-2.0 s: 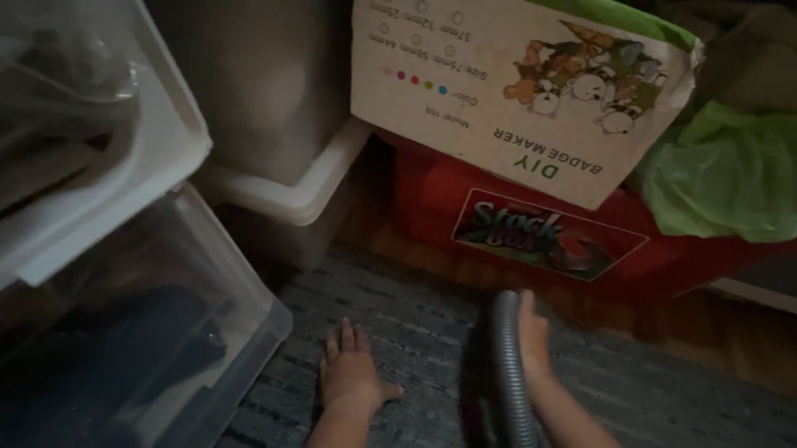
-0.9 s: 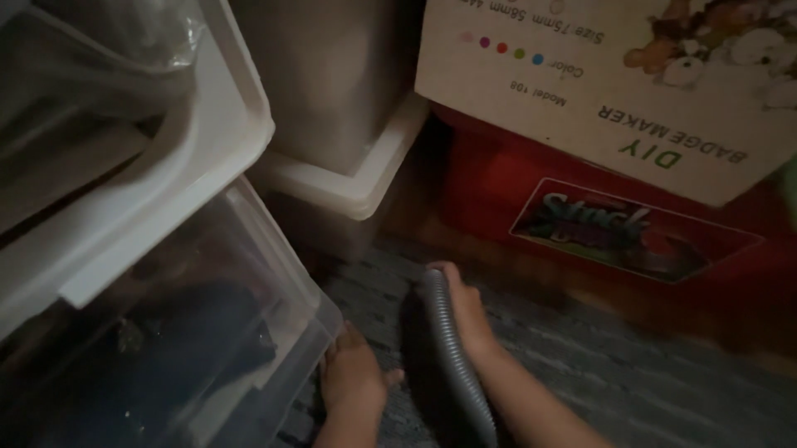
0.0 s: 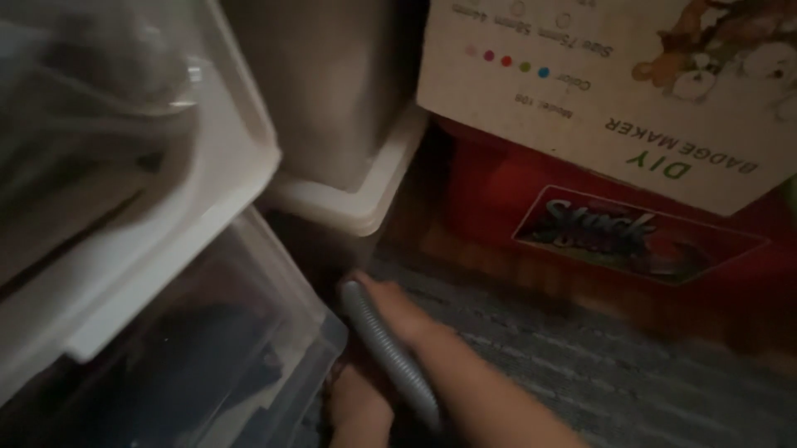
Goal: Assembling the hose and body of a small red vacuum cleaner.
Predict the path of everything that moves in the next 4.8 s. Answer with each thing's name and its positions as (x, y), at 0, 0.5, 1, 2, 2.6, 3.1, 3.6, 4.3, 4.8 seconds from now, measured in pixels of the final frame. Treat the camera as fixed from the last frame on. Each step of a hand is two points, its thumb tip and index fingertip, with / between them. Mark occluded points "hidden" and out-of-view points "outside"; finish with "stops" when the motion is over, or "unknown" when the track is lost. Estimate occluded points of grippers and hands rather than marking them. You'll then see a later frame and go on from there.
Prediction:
grey ribbed vacuum hose: (391, 355) (443, 365) (393, 349) (571, 353) (470, 329) (492, 324) (640, 403) (589, 375) (646, 421)
left hand: (383, 355)/(372, 355) (404, 387)/(353, 343) (373, 377)/(344, 360) (416, 376)/(356, 319) (426, 390)/(370, 307) (426, 384)/(371, 304) (475, 389)/(450, 324) (513, 403)/(484, 326) (501, 394)/(481, 325)
right hand: (359, 284)/(345, 290) (390, 313)/(379, 300) (356, 271)/(342, 296) (483, 292)/(476, 280) (437, 251)/(425, 264) (446, 256)/(439, 251) (576, 304)/(584, 314) (562, 275)/(572, 273) (689, 325)/(674, 335)

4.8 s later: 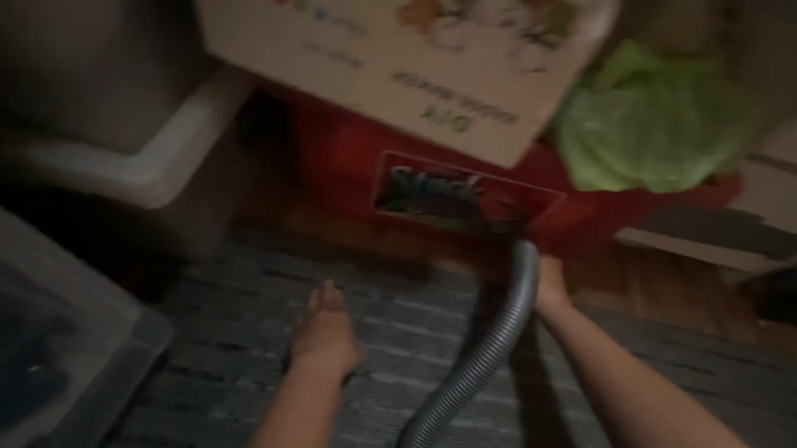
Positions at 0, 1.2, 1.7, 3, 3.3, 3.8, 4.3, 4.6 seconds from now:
grey ribbed vacuum hose: (494, 346) (402, 298) (346, 313) (381, 287) (408, 287) (320, 307) (457, 329) (515, 367)
left hand: (352, 348)/(332, 287) (409, 308)/(385, 294) (272, 294)/(272, 292) (283, 366)/(263, 262) (280, 369)/(260, 264) (281, 348)/(268, 286) (283, 353)/(277, 300) (407, 332)/(403, 321)
right hand: (522, 259)/(514, 269) (463, 279)/(479, 253) (344, 229)/(347, 219) (331, 214)/(327, 225) (368, 234)/(364, 236) (295, 225)/(290, 210) (430, 268)/(429, 271) (507, 295)/(509, 285)

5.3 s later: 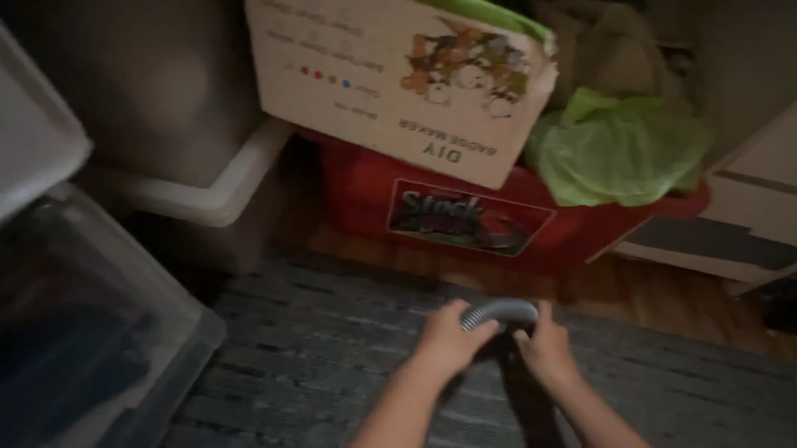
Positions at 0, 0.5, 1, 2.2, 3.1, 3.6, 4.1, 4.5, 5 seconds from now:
grey ribbed vacuum hose: (483, 314) (330, 314) (290, 332) (572, 345) (481, 320) (509, 334) (634, 354) (600, 335) (549, 317)
left hand: (496, 326)/(474, 314) (336, 323)/(325, 318) (303, 329)/(284, 313) (602, 354)/(571, 337) (486, 341)/(459, 340) (515, 354)/(483, 343) (665, 372)/(629, 352) (628, 354)/(591, 337) (569, 334)/(532, 323)
right hand: (518, 333)/(535, 306) (373, 316)/(392, 284) (314, 324)/(323, 280) (594, 353)/(609, 331) (525, 350)/(538, 322) (553, 359)/(560, 330) (685, 380)/(697, 363) (643, 364)/(658, 345) (594, 343)/(602, 322)

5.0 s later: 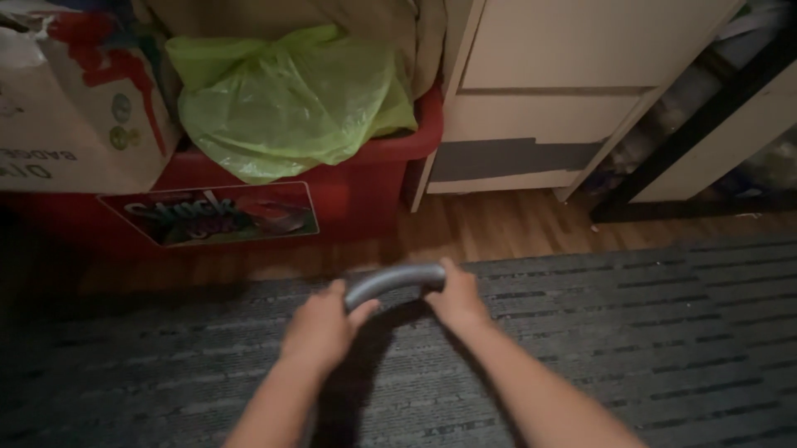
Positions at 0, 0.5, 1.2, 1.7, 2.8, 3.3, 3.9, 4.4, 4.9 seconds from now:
grey ribbed vacuum hose: (371, 285) (438, 271) (406, 271) (436, 278) (257, 309) (340, 300) (430, 283) (467, 292) (423, 272)
left hand: (375, 304)/(345, 300) (442, 285)/(417, 279) (409, 288)/(390, 282) (441, 294)/(421, 281) (262, 322)/(242, 339) (350, 311)/(330, 324) (448, 294)/(414, 297) (483, 312)/(457, 318) (439, 286)/(419, 299)
right hand: (430, 293)/(436, 268) (502, 284)/(511, 263) (471, 280)/(468, 251) (496, 292)/(501, 271) (332, 297)/(325, 275) (399, 276)/(389, 255) (491, 274)/(484, 248) (517, 231)/(504, 211) (420, 187)/(415, 176)

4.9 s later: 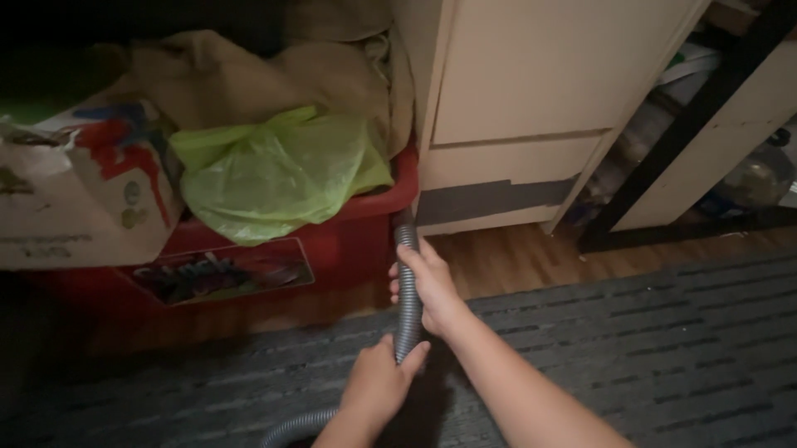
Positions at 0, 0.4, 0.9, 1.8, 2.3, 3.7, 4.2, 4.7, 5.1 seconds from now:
grey ribbed vacuum hose: (408, 330) (411, 335) (417, 347) (402, 321) (242, 349) (491, 334) (435, 326) (289, 352) (183, 418)
left hand: (424, 344)/(407, 358) (429, 344)/(410, 364) (435, 361)/(412, 373) (419, 335)/(389, 335) (245, 361)/(221, 380) (515, 345)/(473, 341) (446, 344)/(413, 337) (281, 375)/(251, 368) outside/(171, 440)
right hand: (402, 247)/(398, 237) (399, 256)/(397, 256) (416, 273)/(422, 266) (465, 342)/(474, 312) (322, 367)/(336, 341) (554, 343)/(563, 319) (497, 340)/(505, 316) (359, 350)/(364, 320) (267, 384)/(271, 350)

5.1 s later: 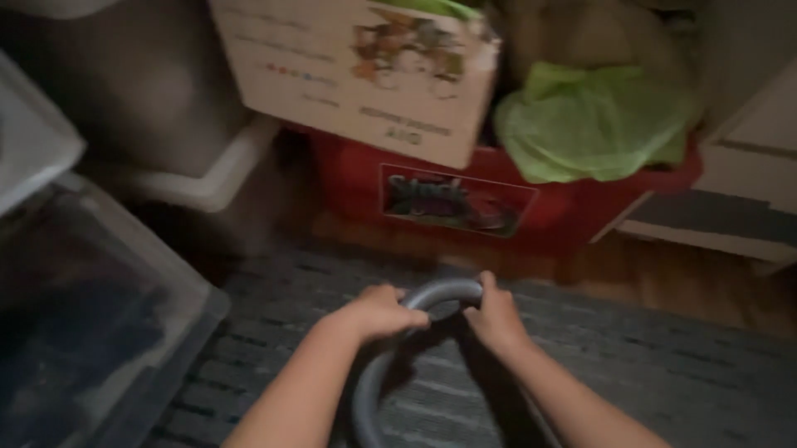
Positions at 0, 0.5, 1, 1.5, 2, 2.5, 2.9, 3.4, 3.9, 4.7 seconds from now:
grey ribbed vacuum hose: (413, 305) (302, 349) (261, 389) (332, 374) (451, 400) (551, 411) (585, 387) (515, 444) (510, 428) outside
left hand: (425, 323)/(408, 316) (315, 327)/(300, 338) (279, 313)/(277, 304) (394, 323)/(382, 330) (525, 347)/(503, 345) (625, 408)/(589, 394) (625, 402)/(588, 383) (615, 399)/(569, 387) (612, 387)/(560, 377) (624, 367)/(610, 345)
right hand: (469, 308)/(478, 282) (336, 318)/(345, 280) (286, 327)/(291, 301) (377, 354)/(391, 325) (511, 376)/(519, 349) (612, 400)/(619, 369) (645, 415)/(651, 373) outside outside outside

